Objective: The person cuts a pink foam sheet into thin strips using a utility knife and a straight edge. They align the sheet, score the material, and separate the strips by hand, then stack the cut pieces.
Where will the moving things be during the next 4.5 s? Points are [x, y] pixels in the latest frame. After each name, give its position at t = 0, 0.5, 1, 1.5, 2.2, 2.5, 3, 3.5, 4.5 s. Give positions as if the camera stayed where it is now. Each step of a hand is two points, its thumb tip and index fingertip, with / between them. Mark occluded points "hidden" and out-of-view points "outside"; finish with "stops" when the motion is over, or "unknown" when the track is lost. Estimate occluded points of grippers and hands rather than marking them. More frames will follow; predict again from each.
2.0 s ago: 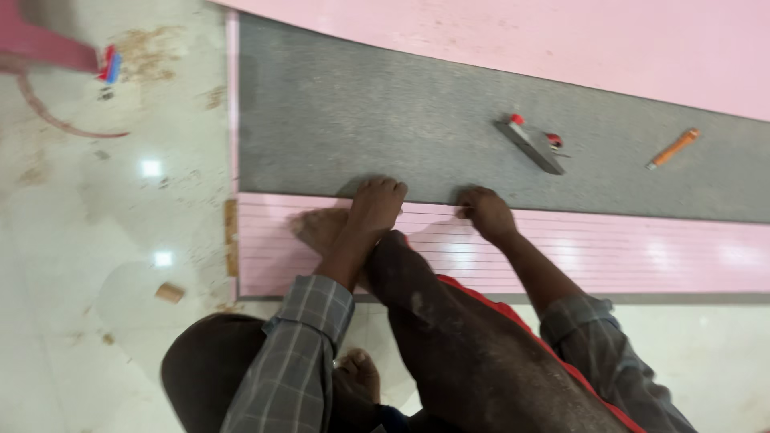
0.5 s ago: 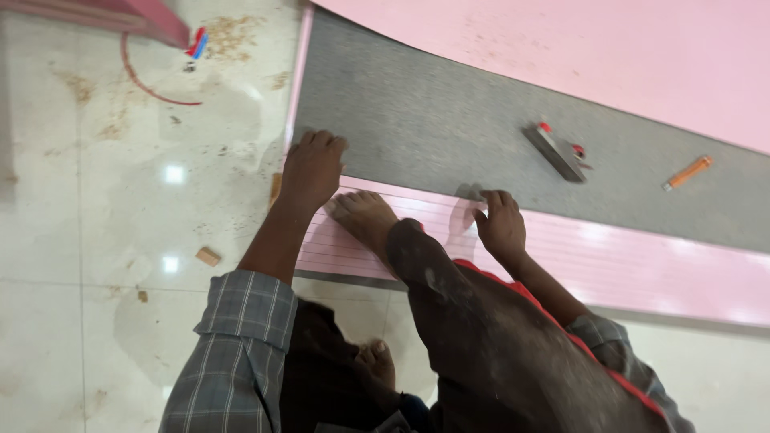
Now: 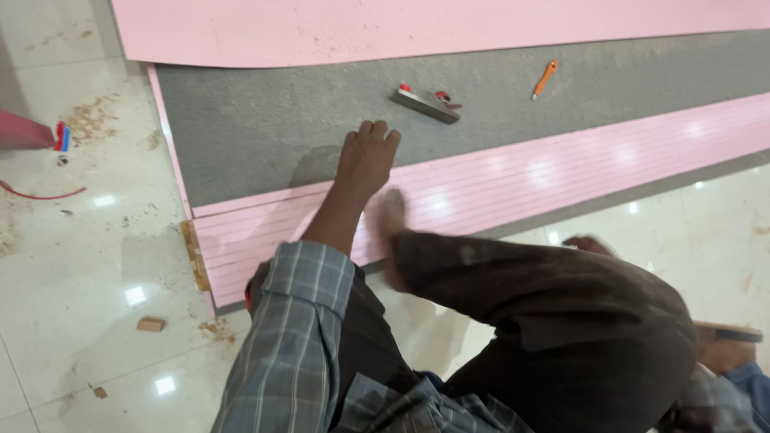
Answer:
long scored pink sheet: [493, 190] [493, 190] [493, 190] [493, 190] [490, 192] [493, 191] [475, 202] [476, 200] [499, 192]
left hand: [383, 154]/[390, 144] [412, 172]/[407, 158] [453, 150]/[438, 139] [447, 171]/[437, 156] [411, 177]/[405, 169] [411, 176]/[405, 168] [452, 165]/[447, 158] [455, 167]/[449, 160] [498, 156]/[492, 146]
right hand: [558, 240]/[562, 229] [528, 165]/[527, 157] [461, 203]/[438, 188] [455, 199]/[443, 187] [434, 170]/[433, 161] [431, 169]/[434, 159] [465, 160]/[466, 153] [472, 161]/[472, 153] [518, 147]/[519, 142]

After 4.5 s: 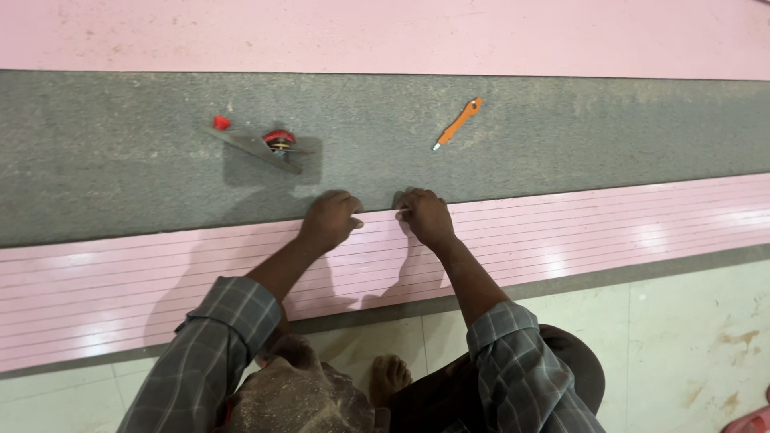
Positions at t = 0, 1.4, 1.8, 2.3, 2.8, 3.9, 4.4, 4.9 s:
long scored pink sheet: [385, 257] [403, 258] [395, 256] [395, 254] [427, 250] [471, 248] [473, 245] [465, 248]
left hand: [360, 226]/[355, 212] [293, 272]/[299, 241] [312, 310]/[316, 255] [312, 290]/[318, 229] [320, 288]/[316, 250] [446, 213]/[442, 201] [455, 209]/[448, 204] [438, 210]/[432, 203]
right hand: [398, 216]/[401, 209] [490, 222]/[502, 198] [489, 218]/[501, 198] [489, 216]/[501, 200] [498, 245]/[506, 223] [481, 211]/[483, 190] [469, 208]/[469, 201] [458, 210]/[458, 200]

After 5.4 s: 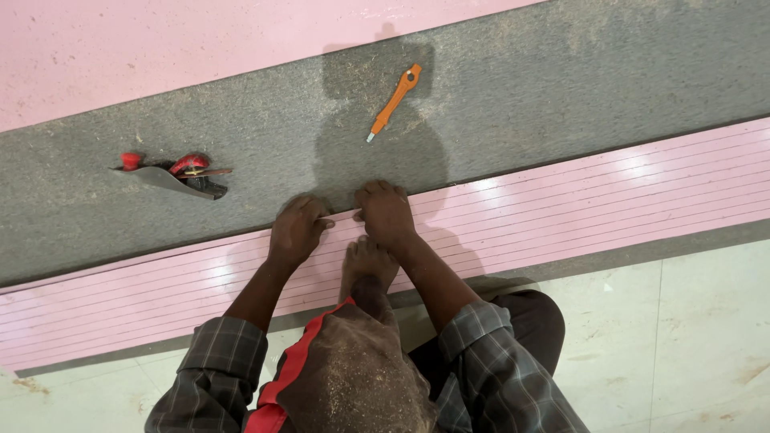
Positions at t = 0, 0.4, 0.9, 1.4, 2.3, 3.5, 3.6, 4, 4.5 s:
long scored pink sheet: [385, 250] [406, 249] [419, 247] [438, 243] [481, 233] [538, 224] [540, 225] [493, 226] [553, 198]
left hand: [332, 224]/[321, 218] [371, 219]/[364, 210] [393, 217]/[386, 204] [420, 207]/[410, 192] [480, 196]/[472, 182] [553, 182]/[544, 172] [557, 180]/[549, 170] [360, 145]/[345, 111] [166, 155]/[144, 179]
right hand: [359, 217]/[360, 206] [393, 212]/[394, 201] [418, 204]/[417, 192] [439, 199]/[438, 186] [506, 187]/[508, 178] [575, 171]/[574, 167] [574, 172]/[575, 169] [571, 174]/[574, 160] [535, 187]/[551, 164]

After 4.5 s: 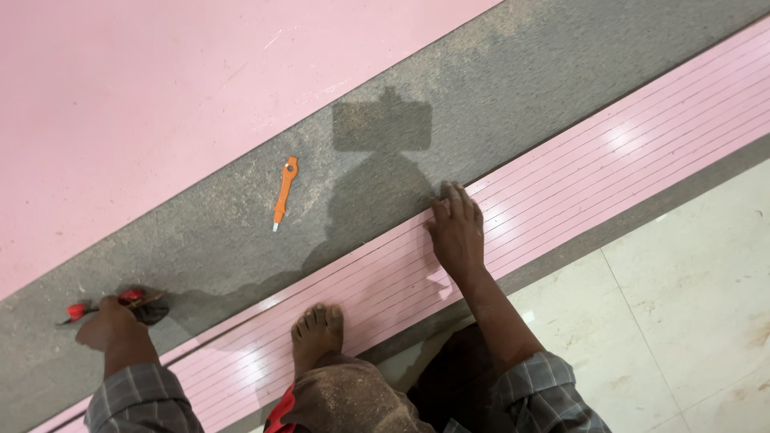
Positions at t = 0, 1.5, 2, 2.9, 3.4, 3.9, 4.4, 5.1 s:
metal hand plane with red handles: [115, 310] [571, 42] outside outside stops
left hand: [108, 293]/[95, 320] [551, 76]/[541, 59] [612, 42]/outside [643, 166]/[674, 135] [650, 157]/[675, 133] [641, 154]/[662, 133] [639, 156]/[656, 134] [659, 153]/[644, 140]
right hand: [428, 224]/[434, 199] [438, 237]/[464, 190] [448, 228]/[465, 197] [617, 192]/[624, 184] [709, 83]/[734, 64] [713, 71]/[740, 56] [696, 77]/[729, 59] [685, 89]/[735, 62]

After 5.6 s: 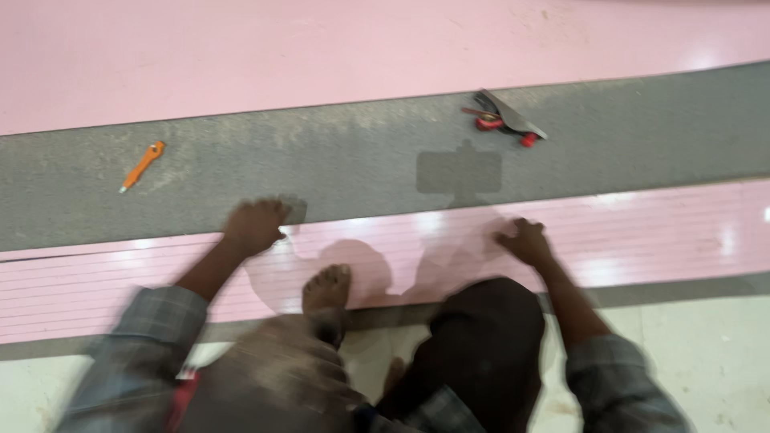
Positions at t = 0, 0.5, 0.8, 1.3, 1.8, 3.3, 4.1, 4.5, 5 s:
long scored pink sheet: [385, 259] [370, 264] [360, 262] [351, 261] [361, 262] [410, 258] [432, 261] [436, 257] [420, 260]
left hand: [282, 240]/[283, 211] [278, 246]/[277, 214] [278, 245]/[275, 222] [288, 230]/[287, 221] [297, 231]/[297, 213] [387, 223]/[382, 214] [431, 219]/[427, 208] [419, 226]/[417, 203] [313, 240]/[315, 216]
right hand: [495, 239]/[514, 224] [528, 122]/[540, 99] [356, 211]/[352, 199] [310, 224]/[313, 217] [332, 225]/[333, 212] [400, 218]/[402, 213] [447, 211]/[448, 209] [458, 219]/[460, 205] [467, 219]/[470, 208]

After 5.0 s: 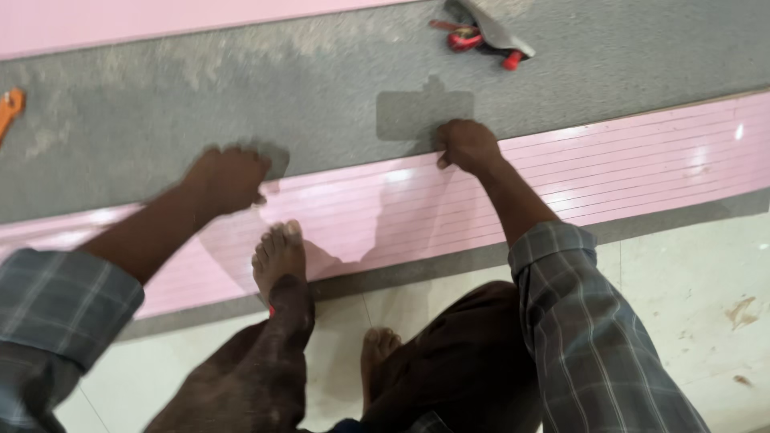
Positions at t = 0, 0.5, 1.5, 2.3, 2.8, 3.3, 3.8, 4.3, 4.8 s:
long scored pink sheet: [391, 214] [388, 202] [392, 209] [387, 208] [385, 207] [394, 208] [406, 202] [461, 194] [461, 194]
left hand: [259, 207]/[258, 175] [306, 184]/[299, 159] [306, 189]/[302, 172] [307, 187]/[303, 170] [313, 187]/[311, 169] [308, 187]/[304, 174] [303, 167]/[307, 161] [391, 157]/[402, 113] [403, 137]/[412, 111]
right hand: [442, 164]/[445, 150] [442, 153]/[447, 142] [439, 158]/[445, 143] [442, 143]/[445, 142] [449, 155]/[458, 140] [444, 153]/[451, 141] [505, 212]/[516, 165] [521, 207]/[508, 171] [503, 203]/[498, 169]

